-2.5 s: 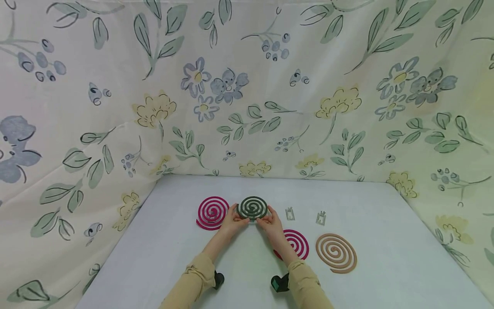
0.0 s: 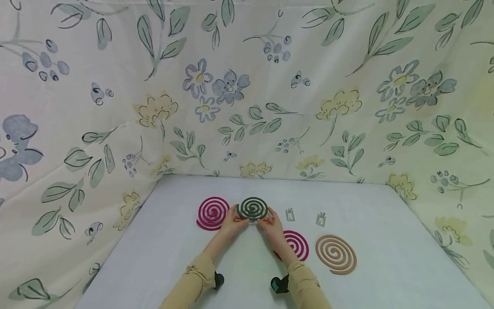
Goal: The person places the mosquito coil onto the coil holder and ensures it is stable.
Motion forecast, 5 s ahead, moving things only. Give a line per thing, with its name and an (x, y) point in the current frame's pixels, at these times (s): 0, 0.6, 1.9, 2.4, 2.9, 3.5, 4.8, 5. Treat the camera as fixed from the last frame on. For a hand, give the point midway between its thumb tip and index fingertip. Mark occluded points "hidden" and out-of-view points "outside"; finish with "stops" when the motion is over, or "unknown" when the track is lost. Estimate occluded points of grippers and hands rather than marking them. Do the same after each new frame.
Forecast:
left hand: (241, 214) (241, 214) (242, 213) (242, 220) (253, 236) (273, 245) (280, 251) (280, 251)
right hand: (263, 216) (263, 215) (263, 219) (261, 224) (262, 235) (297, 237) (302, 251) (302, 251)

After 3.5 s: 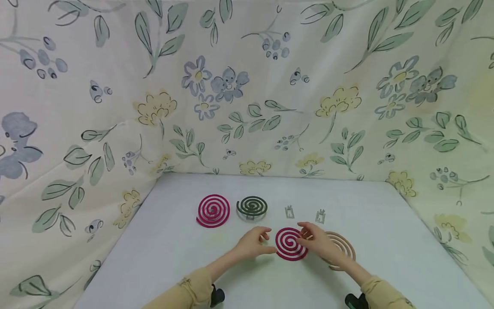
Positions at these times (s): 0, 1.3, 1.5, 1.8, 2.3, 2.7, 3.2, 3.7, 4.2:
magenta mosquito coil: (291, 244) (290, 243) (290, 244) (289, 244) (288, 243) (288, 235) (290, 218) (290, 209) (292, 207)
left hand: (272, 242) (279, 248) (279, 248) (279, 247) (279, 245) (278, 238) (279, 221) (279, 213) (283, 212)
right hand: (297, 234) (301, 249) (301, 249) (300, 249) (298, 249) (299, 241) (302, 222) (303, 214) (304, 213)

